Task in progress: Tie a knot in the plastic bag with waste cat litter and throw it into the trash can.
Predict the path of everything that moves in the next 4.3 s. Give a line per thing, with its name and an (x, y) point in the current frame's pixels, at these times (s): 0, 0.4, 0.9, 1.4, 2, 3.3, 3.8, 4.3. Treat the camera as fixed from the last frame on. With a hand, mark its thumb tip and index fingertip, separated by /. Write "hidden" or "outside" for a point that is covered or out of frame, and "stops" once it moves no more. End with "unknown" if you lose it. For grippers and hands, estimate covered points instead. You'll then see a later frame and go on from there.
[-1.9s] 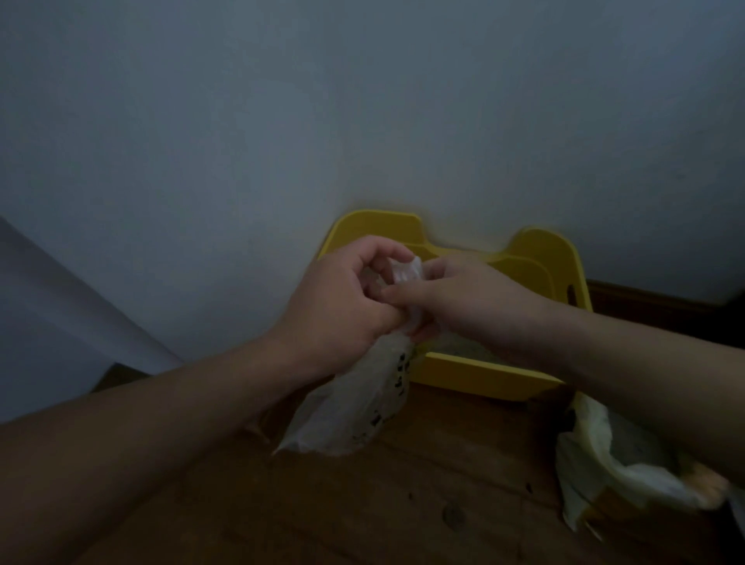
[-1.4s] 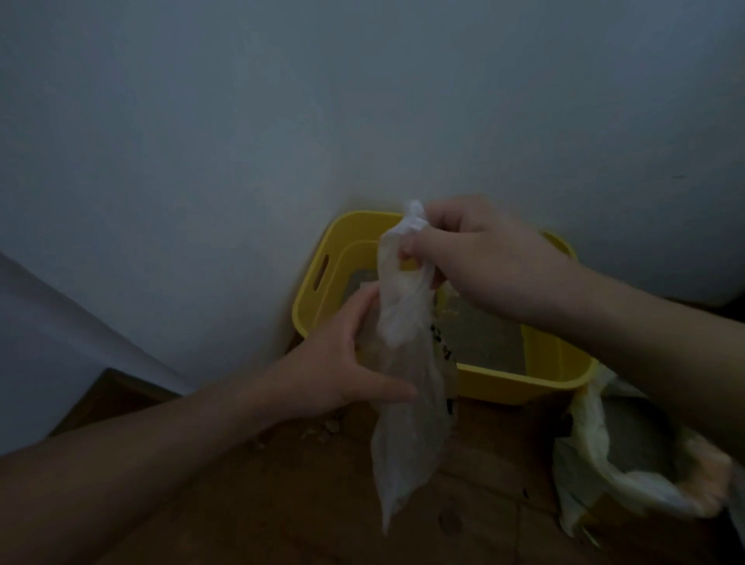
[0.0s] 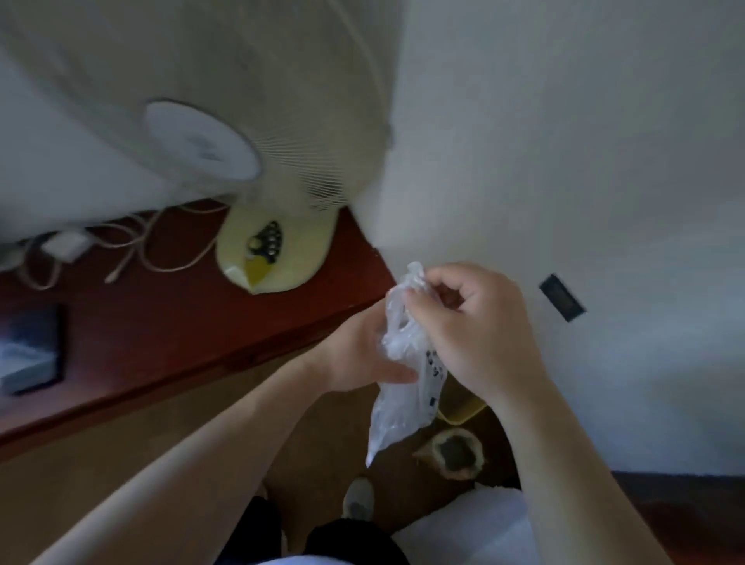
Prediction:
white plastic bag with black print: (407, 370) outside outside hidden hidden hidden hidden hidden
left hand: (414, 372)/(418, 315) (5, 479)/outside outside unknown
right hand: (405, 291)/(422, 319) outside unknown

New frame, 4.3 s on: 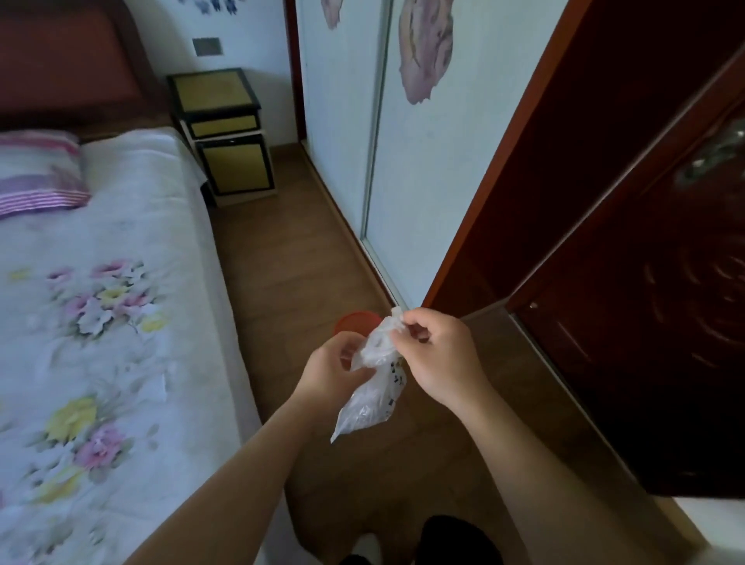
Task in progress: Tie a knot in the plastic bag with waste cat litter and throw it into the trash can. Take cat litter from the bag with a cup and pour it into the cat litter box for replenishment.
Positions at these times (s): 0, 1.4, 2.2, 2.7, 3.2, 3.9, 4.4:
white plastic bag with black print: (376, 379) (353, 294) (403, 264) hidden hidden hidden hidden
left hand: (380, 368)/(372, 343) (345, 283)/(335, 278) (307, 253)/(276, 260) outside unknown
right hand: (393, 326)/(393, 312) (362, 277)/(364, 272) (333, 203)/(318, 198) outside unknown

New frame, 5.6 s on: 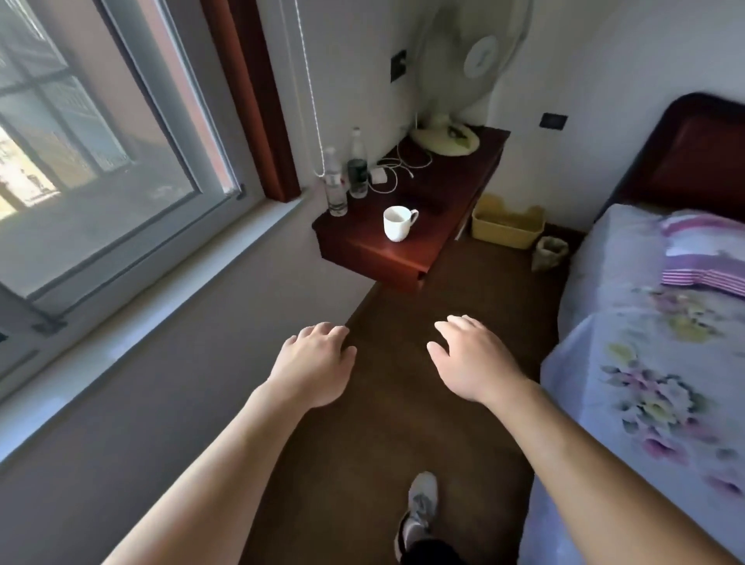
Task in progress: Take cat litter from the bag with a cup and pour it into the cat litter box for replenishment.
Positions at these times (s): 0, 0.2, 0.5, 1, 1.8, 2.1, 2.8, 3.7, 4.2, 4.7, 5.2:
white cup with handle: (398, 224) (398, 224) (398, 224) (398, 226) (440, 192) (515, 180) (605, 138) (616, 102) (612, 111) (574, 172) (553, 232)
left hand: (350, 343)/(347, 336) (369, 276)/(365, 272) (383, 222)/(372, 211) (399, 230)/(385, 212) (448, 201)/(440, 178) (526, 192)/(514, 167) (614, 143)/(610, 123) (620, 106)/(621, 91) (614, 115)/(620, 97) (576, 175)/(581, 163) (551, 234)/(555, 222)
right hand: (432, 340)/(438, 321) (432, 270)/(435, 259) (424, 219)/(428, 213) (415, 208)/(412, 207) (461, 190)/(464, 190) (537, 177)/(541, 178) (623, 141)/(625, 137) (635, 98)/(633, 99) (629, 109)/(627, 109) (586, 170)/(585, 171) (563, 234)/(561, 233)

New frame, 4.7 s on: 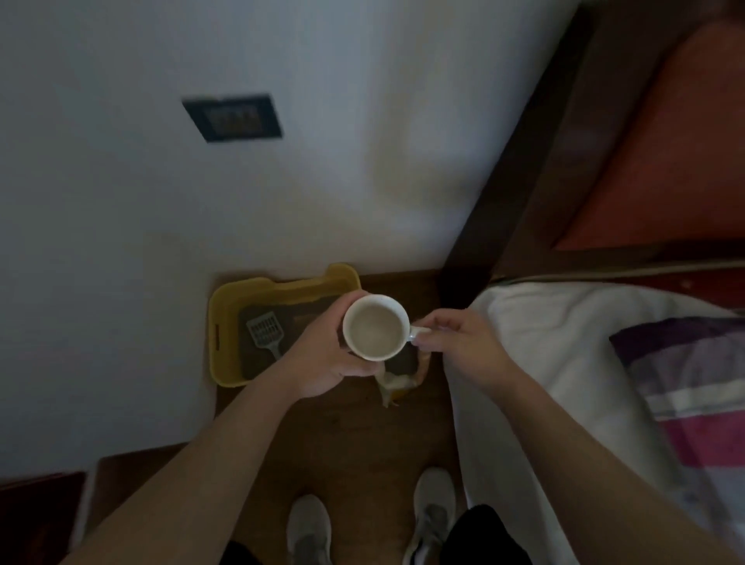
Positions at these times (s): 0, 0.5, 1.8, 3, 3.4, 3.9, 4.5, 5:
white cup with handle: (376, 327) (389, 357) (396, 352) (392, 349) (390, 350) (390, 351) (389, 364) (389, 363)
left hand: (385, 368)/(382, 300) (390, 378)/(387, 340) (381, 375)/(383, 351) stops
right hand: (411, 332)/(408, 338) (411, 359)/(408, 361) (405, 345)/(406, 349) (395, 366)/(397, 363) (393, 365)/(395, 360) (394, 363)/(394, 359) (395, 358)/(394, 361) (401, 353)/(399, 358)

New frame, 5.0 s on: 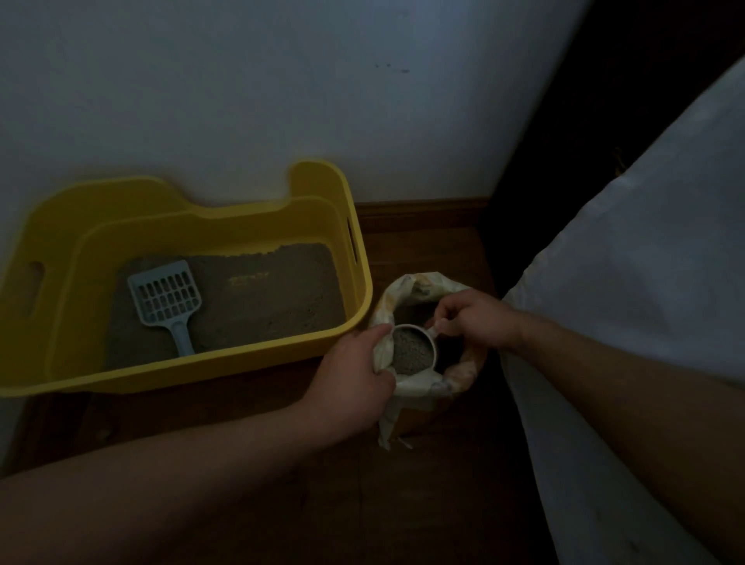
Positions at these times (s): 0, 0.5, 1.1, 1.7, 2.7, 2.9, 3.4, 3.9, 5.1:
white cup with handle: (411, 350) (417, 343) (427, 337) (429, 336) (354, 253) (295, 236) (228, 242) (211, 261) (232, 264)
left hand: (387, 369)/(389, 313) (383, 375)/(386, 317) (380, 374)/(380, 318) (419, 381)/(402, 303) (348, 291)/(325, 210) (286, 273)/(264, 199) (213, 264)/(185, 223) (182, 241)/(165, 234) (185, 232)/(209, 245)
right hand: (433, 329)/(433, 335) (449, 321)/(453, 330) (467, 318)/(471, 322) (468, 309)/(472, 315) (416, 246)/(394, 237) (362, 227)/(336, 215) (288, 232)/(261, 218) (260, 255)/(252, 226) (282, 246)/(280, 228)

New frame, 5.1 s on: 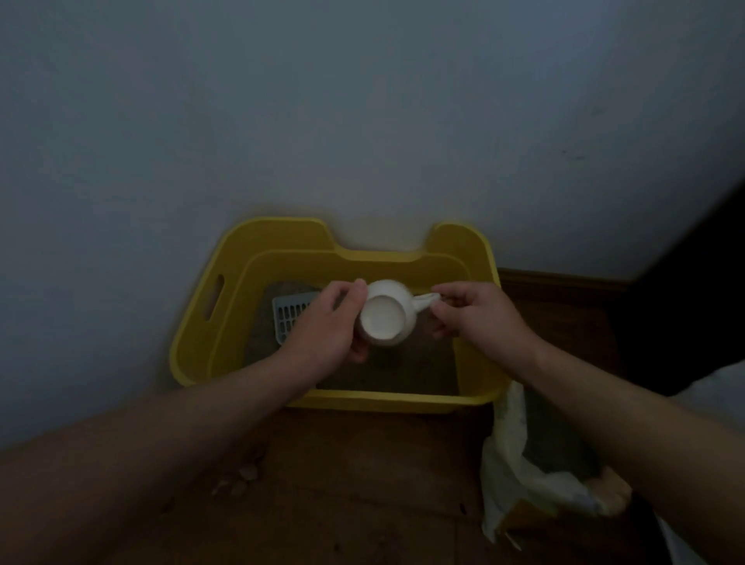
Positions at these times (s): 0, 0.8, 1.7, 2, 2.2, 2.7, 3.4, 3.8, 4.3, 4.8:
white cup with handle: (387, 312) (398, 306) (392, 310) (407, 307) (423, 289) (652, 26) hidden hidden hidden hidden
left hand: (362, 279)/(371, 292) (377, 281)/(383, 284) (400, 354)/(376, 282) (412, 353)/(391, 276) (429, 336)/(409, 258) (663, 179)/outside unknown
right hand: (434, 304)/(429, 286) (447, 305)/(433, 304) (440, 318)/(430, 306) (453, 315)/(442, 303) (470, 299)/(461, 287) outside unknown

